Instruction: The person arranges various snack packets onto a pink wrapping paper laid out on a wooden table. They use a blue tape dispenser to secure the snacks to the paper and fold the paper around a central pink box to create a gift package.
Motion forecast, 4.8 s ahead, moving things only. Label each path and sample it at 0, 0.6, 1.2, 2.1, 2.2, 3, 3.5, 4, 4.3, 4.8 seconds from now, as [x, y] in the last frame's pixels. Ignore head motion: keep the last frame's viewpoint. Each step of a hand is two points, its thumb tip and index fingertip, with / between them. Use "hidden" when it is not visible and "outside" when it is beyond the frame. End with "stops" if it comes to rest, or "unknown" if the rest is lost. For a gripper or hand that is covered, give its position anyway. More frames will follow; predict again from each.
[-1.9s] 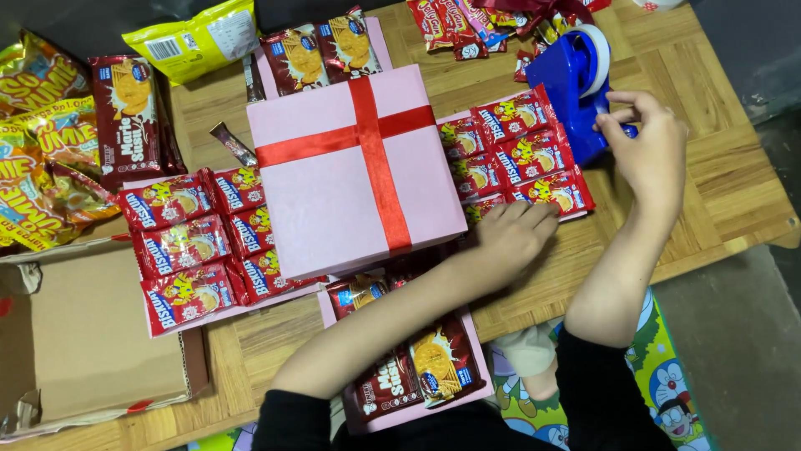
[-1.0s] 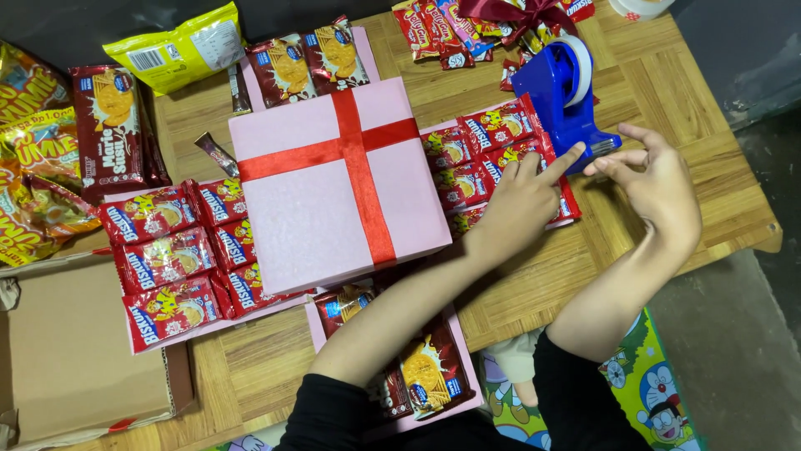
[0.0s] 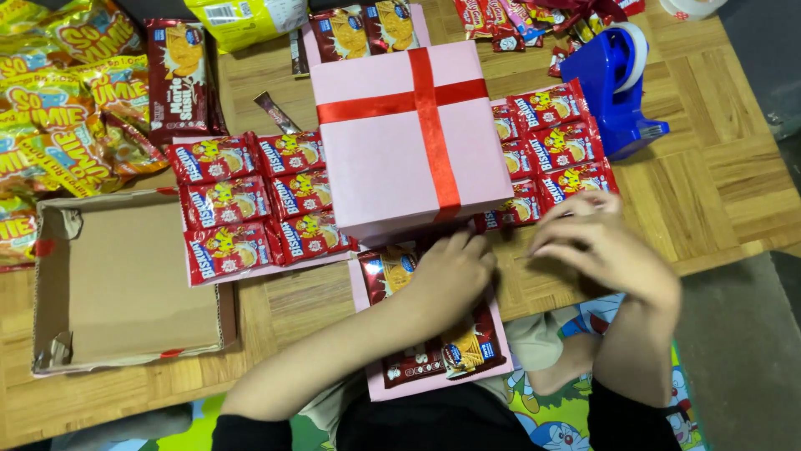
piece of clear tape: [529, 254] [374, 297] [360, 283] [362, 315] [362, 312] [366, 309] [365, 310] [366, 315] [366, 317] hidden
left hand: [480, 272]/[480, 263] [375, 334]/[373, 291] [363, 291]/[361, 281] [358, 313]/[354, 312] [361, 312]/[355, 310] [363, 311]/[356, 307] [358, 316]/[345, 285] [362, 323]/[341, 280] [361, 325]/[341, 279] [353, 312]/[339, 284]
right hand: [539, 257]/[534, 259] [395, 313]/[384, 307] [396, 320]/[364, 284] [405, 294]/[381, 260] [403, 294]/[380, 266] [395, 306]/[378, 309] [397, 307]/[377, 309] [400, 308]/[381, 310] [400, 311]/[380, 311] [427, 291]/[398, 291]

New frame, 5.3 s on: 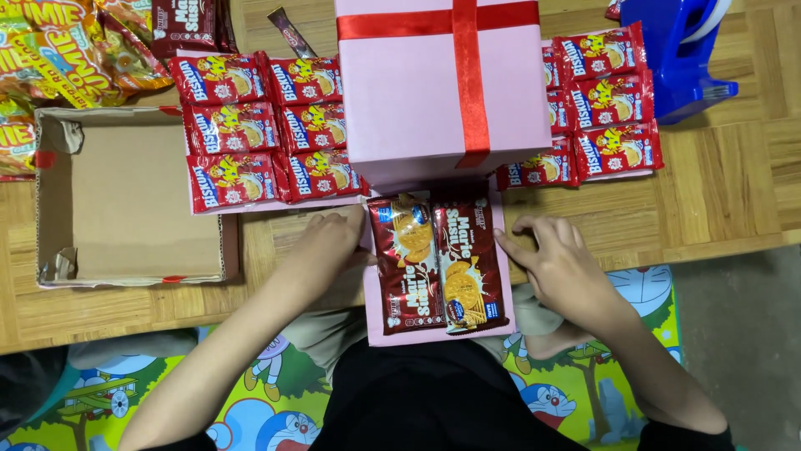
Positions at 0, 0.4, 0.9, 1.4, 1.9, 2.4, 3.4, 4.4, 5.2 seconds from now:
piece of clear tape: hidden hidden hidden [719, 67] [712, 81] [703, 119] [628, 160] [500, 203] [500, 201]
left hand: [370, 266]/[357, 228] [363, 230]/[356, 224] [479, 250]/[485, 235] [535, 257]/[543, 244] [527, 251]/[538, 237] [527, 246]/[540, 235] [469, 239]/[489, 214] [465, 232]/[491, 216] [462, 233]/[488, 218]
right hand: [530, 259]/[500, 239] [520, 260]/[496, 234] [644, 118]/[614, 92] [732, 64]/[724, 73] [717, 74]/[726, 80] [704, 120]/[712, 119] [633, 163]/[635, 155] [505, 203]/[510, 178] [508, 207]/[526, 194]

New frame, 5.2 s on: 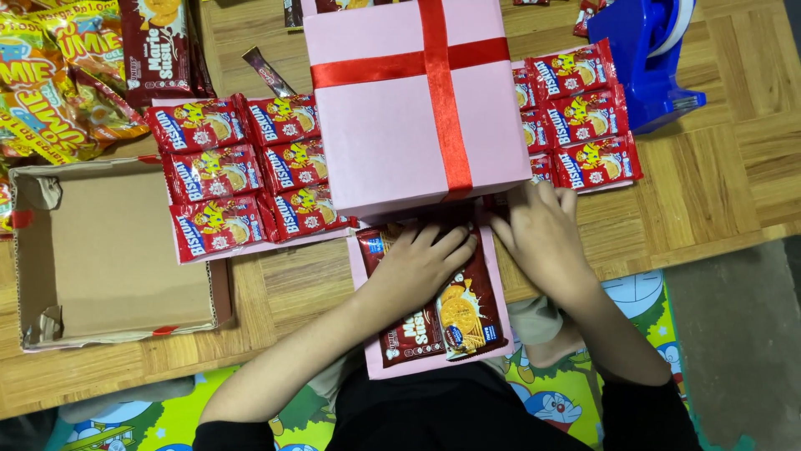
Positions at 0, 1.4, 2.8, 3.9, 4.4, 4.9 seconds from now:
piece of clear tape: hidden hidden [667, 132] [626, 176] [435, 252] [379, 250]
left hand: [449, 255]/[473, 238] [533, 239]/[532, 232] [618, 152]/[656, 107] [555, 213]/[566, 193] [413, 275]/[415, 262] [375, 274]/[376, 241]
right hand: [492, 225]/[508, 211] [677, 42]/[682, 3] [675, 132]/[680, 127] [637, 183]/[631, 170] [480, 258]/[455, 245] [397, 264]/[391, 244]

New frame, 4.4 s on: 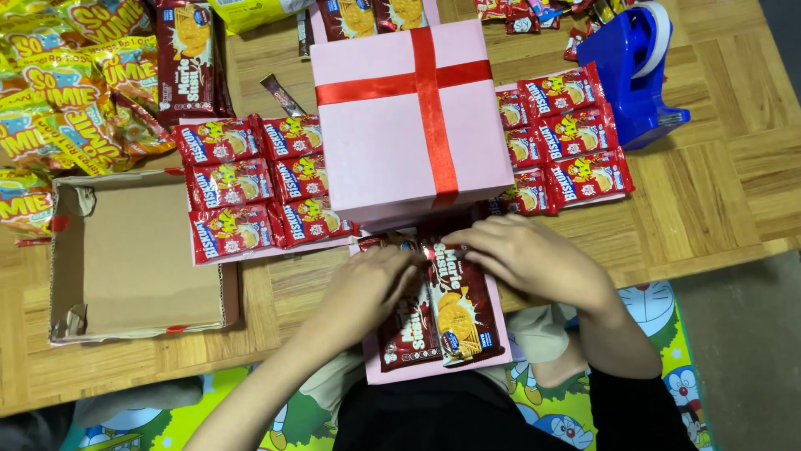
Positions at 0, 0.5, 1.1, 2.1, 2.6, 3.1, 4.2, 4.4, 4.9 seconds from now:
piece of clear tape: [432, 248] [380, 247] [361, 243] [353, 240] [359, 248] [355, 251] hidden hidden hidden
left hand: [412, 270]/[415, 260] [376, 270]/[377, 239] [351, 259]/[356, 235] [346, 254]/[332, 232] [353, 253]/[340, 234] [351, 261]/[334, 240] [300, 153]/[293, 135] [284, 88]/[285, 70] [330, 106]/[321, 45]
right hand: [474, 254]/[451, 242] [397, 260]/[392, 242] [377, 250]/[377, 234] [381, 247]/[370, 239] [381, 255]/[369, 248] [383, 261]/[366, 253] [515, 238]/[497, 246] [544, 128]/[527, 126] [469, 42]/[453, 19]

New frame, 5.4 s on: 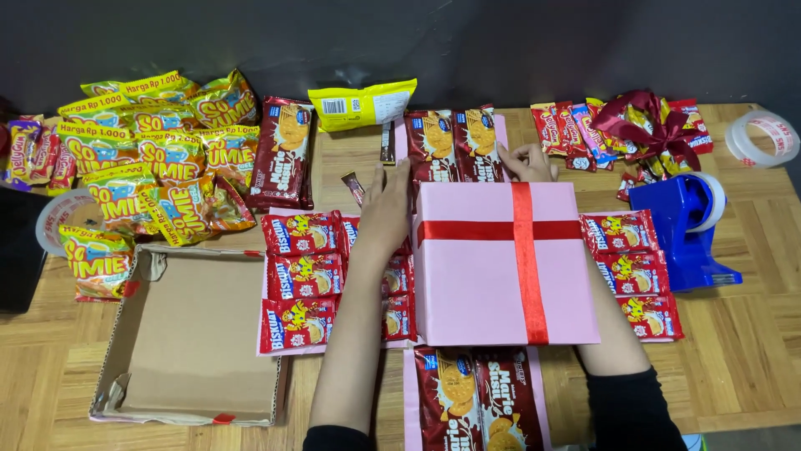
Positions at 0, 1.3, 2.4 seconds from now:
right hand: [510, 183]/[498, 154] [512, 188]/[494, 156] [526, 192]/[505, 152]

